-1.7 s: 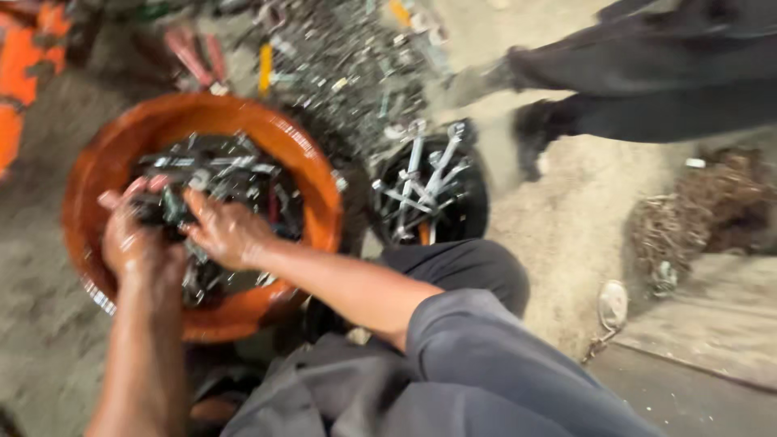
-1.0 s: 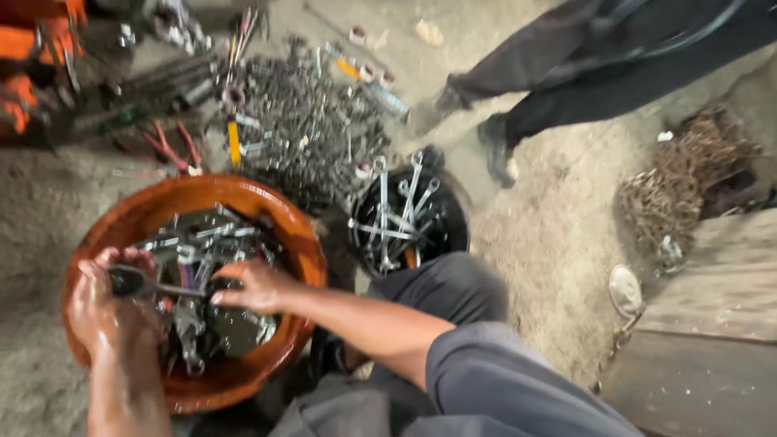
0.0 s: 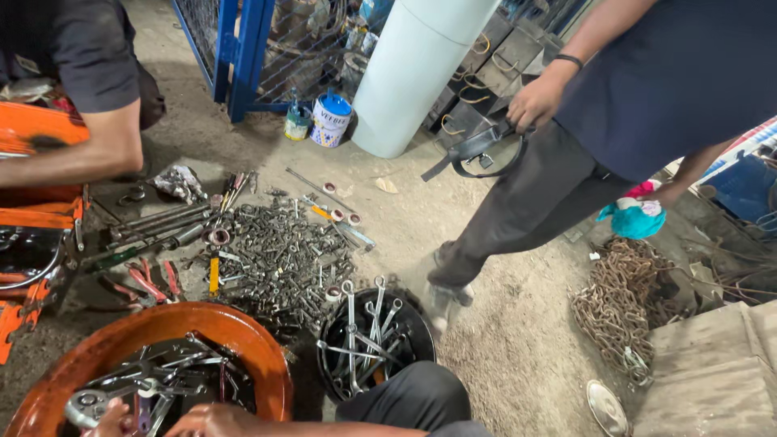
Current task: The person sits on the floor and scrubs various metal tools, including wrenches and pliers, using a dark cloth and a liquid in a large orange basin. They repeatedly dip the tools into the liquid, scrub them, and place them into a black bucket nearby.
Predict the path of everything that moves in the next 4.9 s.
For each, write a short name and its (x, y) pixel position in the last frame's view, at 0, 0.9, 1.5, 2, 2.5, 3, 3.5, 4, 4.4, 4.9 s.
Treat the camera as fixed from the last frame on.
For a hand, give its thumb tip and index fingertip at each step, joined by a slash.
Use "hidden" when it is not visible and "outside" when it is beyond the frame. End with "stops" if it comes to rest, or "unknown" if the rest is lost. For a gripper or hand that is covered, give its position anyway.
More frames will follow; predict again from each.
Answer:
ratchet wrench with blue handle: (97, 413) outside outside outside outside (181, 436) (193, 424) outside (201, 413) (300, 355)
dark green scrubbing cloth: hidden hidden hidden (210, 418) (173, 436) (164, 427) (158, 421) hidden hidden hidden
left hand: (125, 381)/(135, 392) (153, 411)/(146, 415) (132, 418)/(147, 428) (152, 434)/outside outside/(171, 436) (180, 433)/(177, 425) outside/(196, 425) (191, 436)/(191, 436) (204, 401)/(197, 395) (248, 426)/(233, 423)
right hand: outside/(178, 433) (212, 436)/(201, 429) (252, 431)/(239, 420) (196, 417)/(200, 408) (140, 416)/(131, 420) (130, 391)/(129, 413) (144, 380)/(140, 413) (188, 391)/(200, 395) (201, 390)/(197, 386) (336, 296)/(329, 293)

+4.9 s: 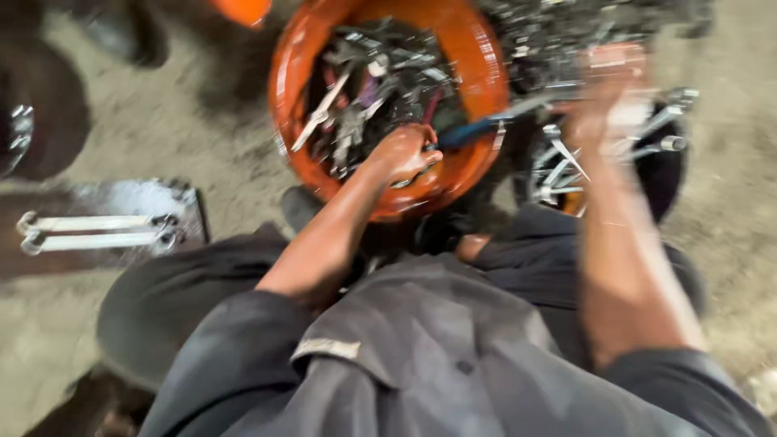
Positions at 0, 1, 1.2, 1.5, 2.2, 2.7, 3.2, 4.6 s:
ratchet wrench with blue handle: (516, 112) (608, 150) stops
dark green scrubbing cloth: hidden hidden (444, 141) (431, 139) (412, 125) (434, 89) (453, 80) (441, 96)
long ring wrench: hidden (455, 38) (450, 83) (423, 111) (396, 119) (424, 119) (431, 118) (422, 105)
left hand: (435, 148)/(424, 135) (336, 99)/(321, 86) (345, 101)/(325, 81) (430, 134)/(420, 134) (395, 130)/(388, 124) (420, 152)/(415, 162) (417, 153)/(416, 161) (416, 159)/(414, 172)
right hand: (618, 63)/(608, 51) (457, 77)/(465, 61) (449, 105)/(455, 109) (431, 110)/(418, 116) (418, 137)/(409, 118) (442, 58)/(437, 67) (440, 75)/(434, 82) (441, 65)/(423, 63)

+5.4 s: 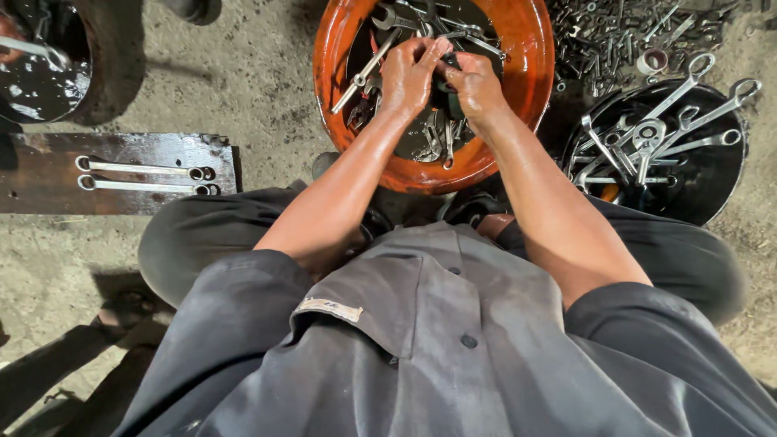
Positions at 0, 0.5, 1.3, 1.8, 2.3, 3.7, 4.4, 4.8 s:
dark green scrubbing cloth: (446, 70) (436, 113) (439, 102) (426, 103) (423, 95) (425, 94) (426, 95) (415, 81)
long ring wrench: (438, 61) (411, 51) (385, 51) (384, 58) (396, 68) (409, 81) (414, 93) (405, 91)
left hand: (446, 41)/(441, 54) (389, 2)/(400, 16) (408, 65)/(403, 69) (406, 82)/(402, 79) (411, 77)/(398, 74) (419, 90)/(419, 84) (424, 94)/(420, 97) (408, 96)/(407, 93)
right hand: (443, 68)/(430, 64) (422, 108)/(421, 108) (434, 89)/(433, 68) (415, 105)/(414, 75) (427, 81)/(425, 79) (437, 79)/(436, 70) (426, 82)/(428, 73) (426, 67)/(427, 60)

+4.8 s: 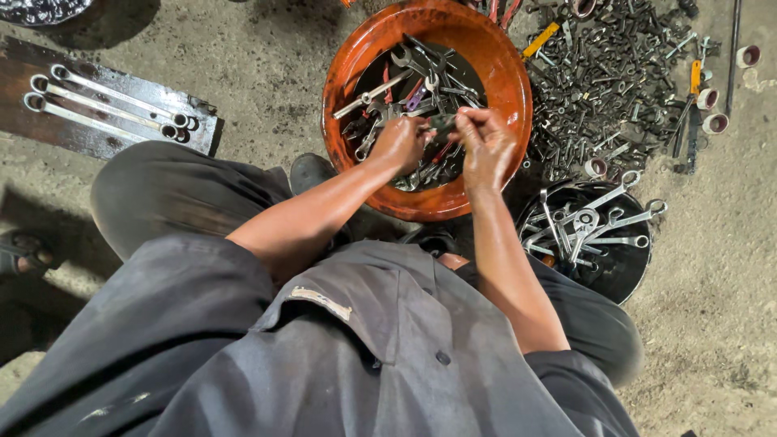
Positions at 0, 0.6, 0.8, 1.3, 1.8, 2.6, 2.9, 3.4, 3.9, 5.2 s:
dark green scrubbing cloth: (444, 126) (439, 136) (443, 138) (461, 137) (453, 139) (419, 147) (435, 151) (436, 165) (433, 159) (416, 156)
long ring wrench: (426, 130) (436, 126) (436, 126) (437, 127) (439, 127) (393, 94) (396, 95) (428, 95) (406, 74) (398, 86)
left hand: (428, 134)/(427, 131) (426, 141)/(437, 126) (429, 145)/(436, 133) (451, 150)/(456, 141) (436, 127)/(438, 134) (381, 56)/(389, 57) (377, 53)/(399, 51) (431, 113)/(435, 116) (429, 117)/(429, 114) (418, 134)/(418, 130)
right hand: (458, 118)/(460, 113) (450, 128)/(454, 131) (447, 129)/(451, 130) (484, 118)/(464, 128) (477, 132)/(467, 143) (431, 143)/(450, 158) (443, 156)/(436, 130) (428, 146)/(427, 143) (445, 151)/(451, 147) (439, 167)/(440, 157)

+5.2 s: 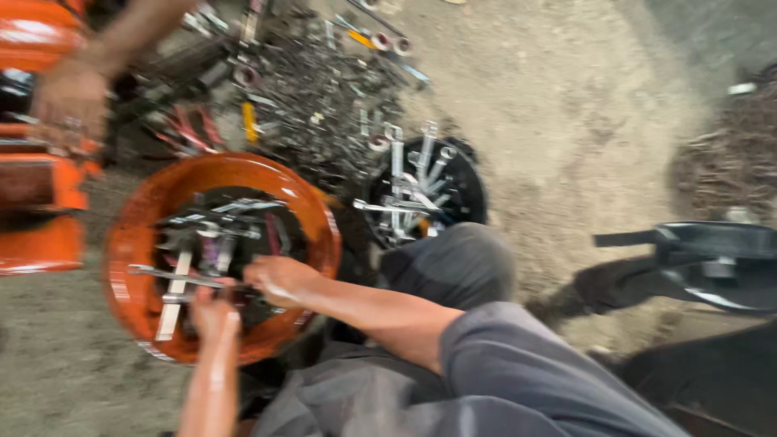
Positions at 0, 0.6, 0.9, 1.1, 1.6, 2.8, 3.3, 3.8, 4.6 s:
dark green scrubbing cloth: (249, 297) (260, 294) (269, 294) (269, 289) (270, 289) (274, 279) (276, 268) stops
long ring wrench: (182, 278) (199, 270) (197, 275) (210, 273) (198, 267) (160, 283) (291, 208) (383, 156) hidden
left hand: (238, 281)/(235, 279) (243, 277)/(241, 276) (241, 279)/(237, 279) (249, 278)/(244, 278) (249, 274)/(245, 271) (212, 277)/(206, 278) (268, 273)/(267, 273) (203, 290)/(200, 293) (235, 258)/(219, 254)
right hand: (266, 288)/(259, 282) (271, 292)/(265, 285) (264, 293)/(267, 283) (267, 289)/(268, 282) (263, 273)/(260, 279) (267, 248)/(269, 245) (256, 234)/(255, 238) (389, 133)/(393, 131) (289, 273)/(273, 245)

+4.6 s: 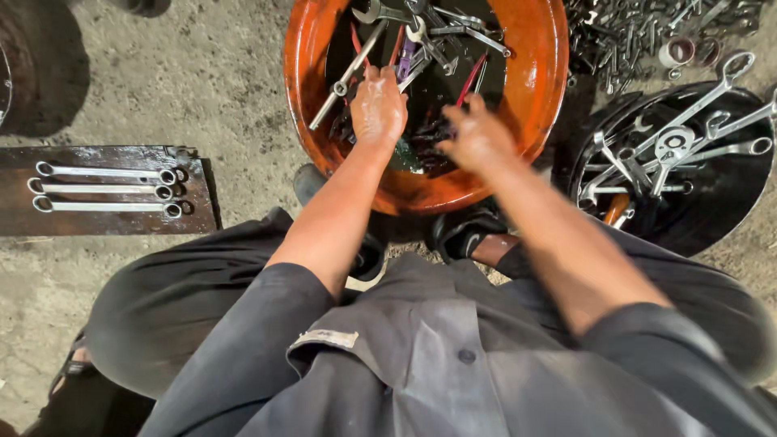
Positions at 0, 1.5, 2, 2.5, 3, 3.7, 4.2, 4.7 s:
dark green scrubbing cloth: (431, 141) (403, 103) (408, 111) (443, 121) (432, 128) (454, 106) (407, 114) (404, 119)
short silver wrench: hidden (388, 87) (378, 87) (372, 86) (390, 86) (392, 94) (376, 77) (400, 97)
left hand: (401, 93)/(390, 78) (383, 72)/(380, 82) (396, 79)/(400, 86) (365, 64)/(377, 76) (403, 89)/(405, 87) (398, 97)/(399, 86) (393, 97)/(394, 94) (407, 118)/(407, 114)
right hand: (438, 149)/(444, 106) (405, 108)/(409, 99) (417, 120)/(411, 106) (449, 102)/(444, 93) (435, 98)/(426, 106) (480, 68)/(472, 66) (408, 121)/(408, 103) (412, 106)/(410, 99)

